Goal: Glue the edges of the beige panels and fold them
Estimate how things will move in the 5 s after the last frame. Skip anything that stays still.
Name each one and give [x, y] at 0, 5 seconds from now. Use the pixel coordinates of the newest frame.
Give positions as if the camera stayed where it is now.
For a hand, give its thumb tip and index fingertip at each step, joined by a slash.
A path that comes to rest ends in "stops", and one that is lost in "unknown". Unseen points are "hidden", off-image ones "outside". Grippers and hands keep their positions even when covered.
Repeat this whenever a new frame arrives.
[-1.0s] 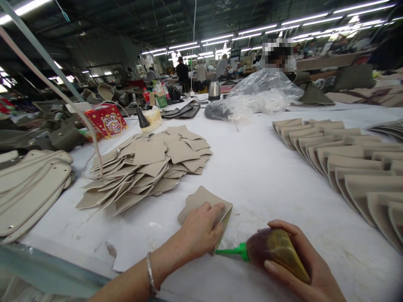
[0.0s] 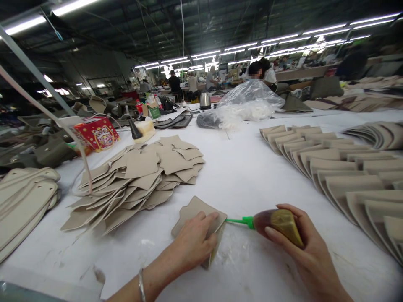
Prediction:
beige panel: [199, 222] [248, 136]
left hand: [213, 233]/[219, 215] [208, 201]/[215, 200]

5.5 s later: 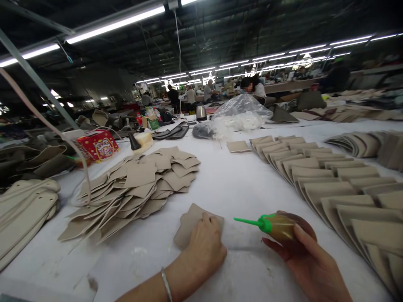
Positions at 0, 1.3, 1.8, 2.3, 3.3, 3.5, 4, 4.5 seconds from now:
glue bottle with green nozzle: [283, 229] [259, 226] [262, 231] [261, 227] [260, 251] [260, 250] [263, 240] [264, 227]
left hand: [217, 246]/[216, 231] [213, 232]/[220, 232] [214, 233]/[222, 231] [213, 233]/[222, 230] [214, 233]/[219, 218] stops
right hand: [294, 222]/[285, 214] [251, 228]/[262, 210] [255, 232]/[262, 213] [255, 230]/[264, 213] [255, 252]/[261, 233] [256, 248]/[261, 230] [258, 243]/[264, 226] [261, 231]/[269, 213]

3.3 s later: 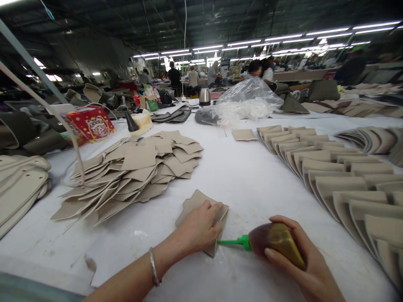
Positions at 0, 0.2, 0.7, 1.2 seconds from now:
glue bottle with green nozzle: [271, 242] [270, 241] [274, 231] [274, 218]
right hand: [267, 243]/[271, 224] [268, 240]/[271, 221] [269, 235]/[275, 217] [271, 222]/[280, 204]

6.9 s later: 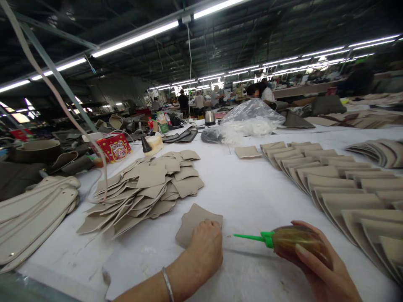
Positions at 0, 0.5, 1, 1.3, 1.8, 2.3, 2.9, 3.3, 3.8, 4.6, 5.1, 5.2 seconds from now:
glue bottle with green nozzle: [296, 244] [263, 231] [253, 228] [256, 229] [260, 226] [257, 239] [253, 250] [252, 258] [259, 245] [263, 240] [265, 243] [267, 234]
left hand: [212, 245]/[215, 233] [212, 234]/[223, 222] [212, 235]/[224, 224] [212, 236]/[224, 226] [213, 236]/[222, 227] [210, 236]/[219, 227] [208, 236]/[219, 227] [208, 237]/[218, 227] [208, 236]/[218, 227] [208, 237]/[222, 224] stops
right hand: [296, 242]/[295, 224] [256, 229]/[265, 212] [244, 229]/[253, 211] [248, 228]/[257, 210] [252, 227]/[261, 212] [251, 238]/[258, 222] [247, 247]/[255, 231] [247, 252]/[254, 234] [253, 240]/[259, 229] [257, 237]/[266, 223] [260, 239]/[268, 222] [260, 236]/[271, 219]

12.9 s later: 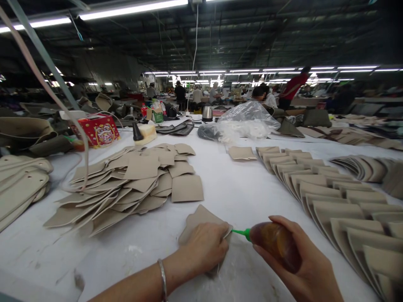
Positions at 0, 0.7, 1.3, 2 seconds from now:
glue bottle with green nozzle: [272, 242] [278, 241] [279, 236] [278, 253]
right hand: [260, 240]/[269, 219] [269, 240]/[278, 221] [270, 239]/[280, 221] [271, 254]/[276, 235]

